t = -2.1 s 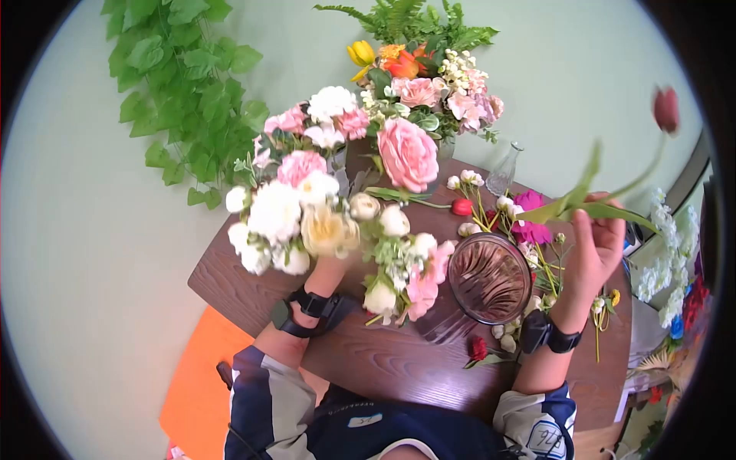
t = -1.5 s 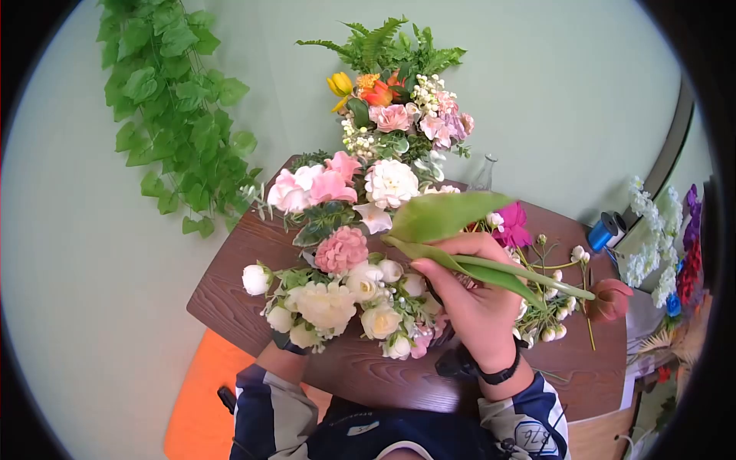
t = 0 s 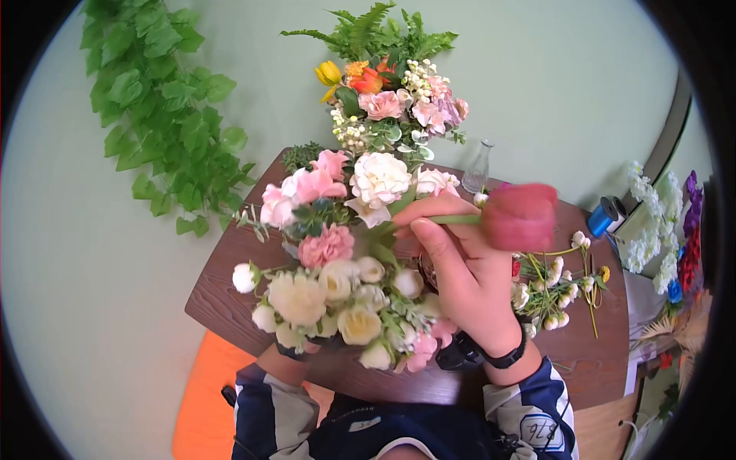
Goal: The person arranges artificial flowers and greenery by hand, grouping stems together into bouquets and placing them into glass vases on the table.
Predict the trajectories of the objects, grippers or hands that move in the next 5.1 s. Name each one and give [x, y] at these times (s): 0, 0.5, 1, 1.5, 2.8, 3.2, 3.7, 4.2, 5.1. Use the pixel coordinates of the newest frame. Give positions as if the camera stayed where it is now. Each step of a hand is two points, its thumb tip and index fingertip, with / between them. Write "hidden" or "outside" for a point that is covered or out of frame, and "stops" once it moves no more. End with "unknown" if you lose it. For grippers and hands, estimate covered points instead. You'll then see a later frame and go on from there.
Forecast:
pink and white flower bouquet: [339, 262] [329, 249] [230, 203] [269, 196] [314, 208] [313, 203] [309, 198] [312, 199] [299, 207]
dusky pink tulip: [519, 217] [462, 195] [218, 107] [317, 84] [411, 108] [403, 105] [398, 108] [401, 109] [403, 113]
bright red tulip: [439, 207] [439, 207] [439, 207] hidden [587, 95] [636, 85] [675, 131] [658, 111] [576, 104]
left hand: [268, 207]/[270, 215] [283, 202]/[285, 213] [274, 203]/[276, 214] [299, 214]/[291, 206] [346, 229]/[329, 206] [352, 232]/[328, 205] [343, 229]/[317, 203] [348, 230]/[316, 204] [332, 234]/[320, 214]
right hand: [420, 228]/[407, 223] [403, 233]/[407, 214] [464, 197]/[464, 200] [421, 225]/[413, 206] [544, 128]/[542, 116] [572, 134]/[569, 115] [601, 188]/[604, 145] [590, 154]/[587, 118] [484, 201]/[483, 178]

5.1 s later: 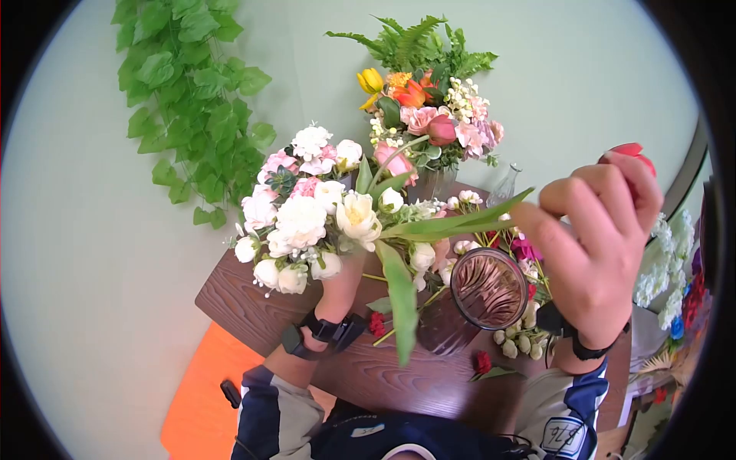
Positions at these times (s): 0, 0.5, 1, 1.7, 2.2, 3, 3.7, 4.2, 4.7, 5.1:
pink and white flower bouquet: [328, 213] [364, 254] [344, 230] [343, 231] [327, 233] [318, 222] [305, 205] [303, 202] [311, 204] [332, 206]
dusky pink tulip: [442, 130] [484, 165] [469, 148] [474, 148] [468, 147] [455, 146] [445, 146] [447, 148] [459, 150] [485, 169]
bright red tulip: [629, 161] [572, 142] [555, 173] [561, 152] [542, 232] [439, 134] [279, 55] [241, 58] [260, 54] [311, 48]
large magenta peony: [524, 247] [524, 247] [524, 247] [524, 247] [524, 247] [524, 247] [524, 247] [524, 247] [531, 235] [629, 183]
left hand: [358, 244]/[348, 222] [336, 267]/[325, 249] [349, 255]/[337, 239] [333, 263]/[319, 249] [332, 274]/[317, 261] [337, 241]/[323, 228] [337, 234]/[329, 216] [343, 243]/[334, 221] [353, 239]/[349, 243] [360, 234]/[361, 245]
right hand: [536, 238]/[540, 217] [503, 201]/[503, 193] [531, 223]/[558, 165] [459, 204]/[444, 181] [437, 235]/[444, 229] [537, 235]/[544, 241] [571, 237]/[573, 240] [564, 247]/[566, 233] [541, 267]/[542, 264] [605, 226]/[600, 227]

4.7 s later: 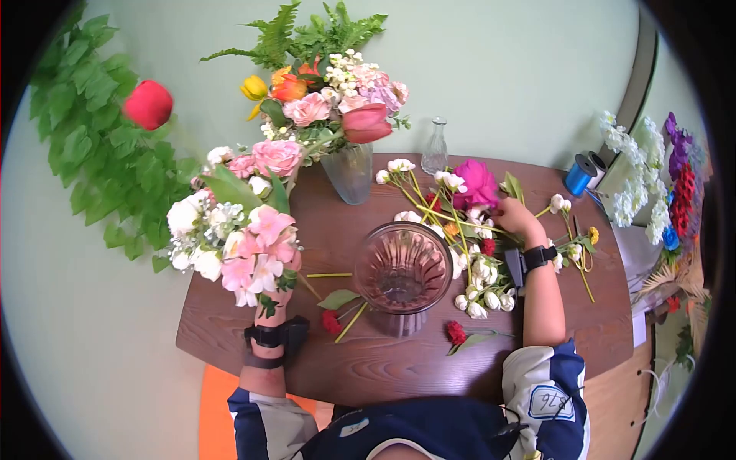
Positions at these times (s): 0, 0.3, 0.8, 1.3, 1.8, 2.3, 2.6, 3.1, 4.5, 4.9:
pink and white flower bouquet: [236, 224] [250, 221] [250, 227] [282, 231] [277, 240] [280, 258] [276, 252] [279, 253] [205, 51] [333, 160]
dusky pink tulip: [366, 123] [389, 135] [373, 115] [441, 163] hidden hidden hidden hidden hidden [646, 104]
bright red tulip: [148, 105] [188, 81] [199, 78] [237, 77] [360, 79] [540, 230] [326, 54] [392, 97] hidden hidden
large magenta peony: [474, 185] [563, 101] [673, 308] [506, 6] [356, 20] [295, 96] [263, 117] [275, 156] hidden outside
left hand: [285, 245]/[283, 249] [281, 240]/[288, 249] [283, 241]/[292, 253] [287, 265]/[300, 258] [272, 290]/[299, 276] [286, 302]/[303, 278] [265, 285]/[292, 264] [259, 282]/[294, 265] [371, 91]/[375, 144] [393, 246]/[374, 224]
right hand: [495, 215]/[496, 212] [549, 155]/[544, 158] [668, 138]/[638, 89] [310, 47]/[302, 58] [258, 133]/[267, 135] [279, 201]/[278, 197] [292, 201]/[294, 197] [279, 179]/[257, 145] [396, 235]/[396, 62] [391, 194]/[414, 102]

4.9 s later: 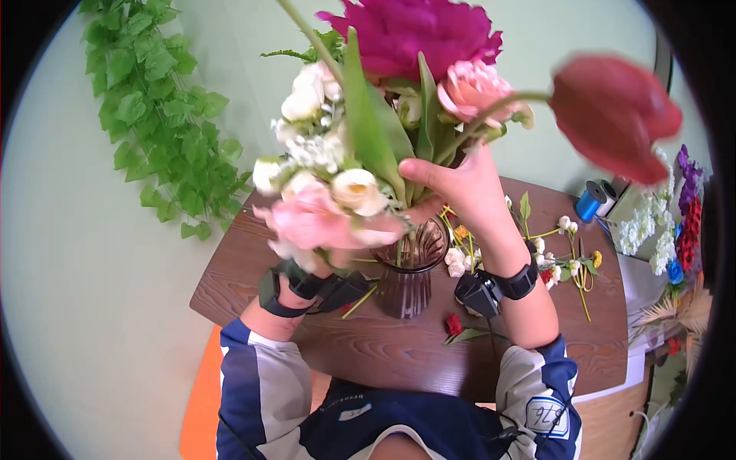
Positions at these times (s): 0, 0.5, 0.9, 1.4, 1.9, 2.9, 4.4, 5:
pink and white flower bouquet: [368, 149] [376, 202] [384, 212] [404, 205] [393, 199] [400, 209] stops
dusky pink tulip: [613, 115] [570, 222] [565, 214] [561, 255] [556, 275] stops
bright red tulip: hidden [287, 70] [365, 74] [519, 116] [255, 147] [294, 162] stops
large magenta peony: [414, 32] [435, 122] [446, 137] [442, 152] [428, 154] [455, 160] stops
left hand: [403, 210]/[392, 198] [339, 219]/[342, 203] [330, 236]/[346, 219] [471, 290]/[438, 224] [369, 214]/[365, 205] [374, 261]/[365, 237] [418, 268]/[413, 241] [435, 273]/[427, 246]
right hand: [403, 168]/[426, 112] [410, 218]/[419, 175] [421, 233]/[421, 189] [462, 221]/[481, 171] [483, 195]/[472, 172] [481, 273]/[480, 248] [472, 262]/[471, 252] [463, 257]/[470, 232]

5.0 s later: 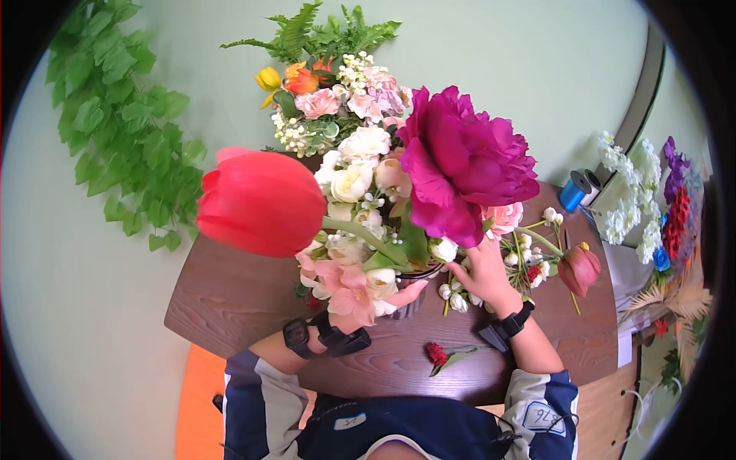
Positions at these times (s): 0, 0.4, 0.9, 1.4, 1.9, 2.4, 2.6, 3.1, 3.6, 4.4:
pink and white flower bouquet: [385, 224] [385, 224] [385, 224] [375, 211] [381, 206] [371, 195] [374, 190] [377, 205] [385, 219] [384, 209]
left hand: [425, 288]/[413, 257] [402, 280]/[396, 248] [356, 257]/[347, 224] [359, 182]/[370, 134] [346, 119]/[345, 114] [321, 96]/[321, 92] [329, 100]/[327, 94] [355, 167]/[356, 157] [369, 179]/[386, 179] [370, 267]/[347, 181]
right hand: [451, 263]/[459, 235] [492, 237]/[494, 231] [576, 233]/[575, 229] [411, 278]/[425, 219] [388, 262]/[396, 222] [392, 259]/[400, 226] [394, 257]/[401, 226] [392, 265]/[417, 211] [444, 262]/[506, 189] [492, 256]/[506, 172]

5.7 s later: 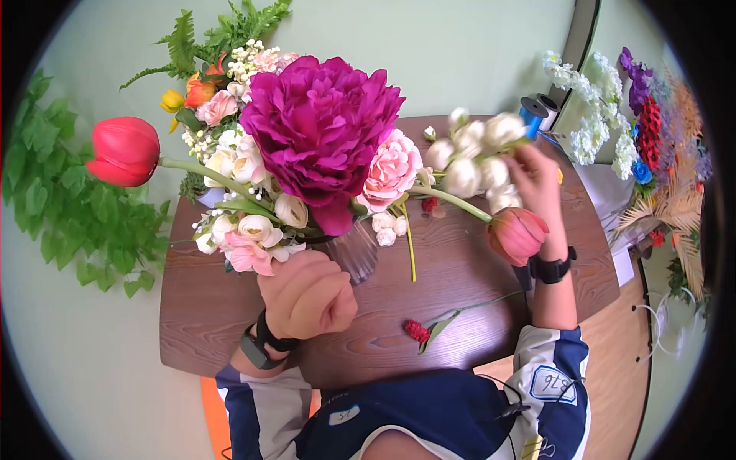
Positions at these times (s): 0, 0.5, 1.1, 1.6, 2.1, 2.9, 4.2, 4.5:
bunch of small white buds: [477, 155] [634, 160] [473, 136] [438, 131] stops
white blossom sprig with long yellow-green stem: hidden [483, 230] [483, 230] [477, 229] [462, 242] [381, 293] [203, 337] [182, 343]
left hand: [341, 277]/[343, 271] [341, 274]/[345, 266] [351, 266]/[356, 259] [357, 272]/[359, 260] [386, 281]/[391, 267] [389, 284]/[401, 234] [166, 451]/[167, 401] [151, 454]/[157, 396]
right hand: [506, 162]/[507, 152] [615, 160]/[619, 139] [504, 132]/[507, 111] [478, 195]/[481, 189] [468, 206]/[462, 196] [457, 214]/[449, 198] [390, 222]/[385, 214] [419, 223]/[410, 220]

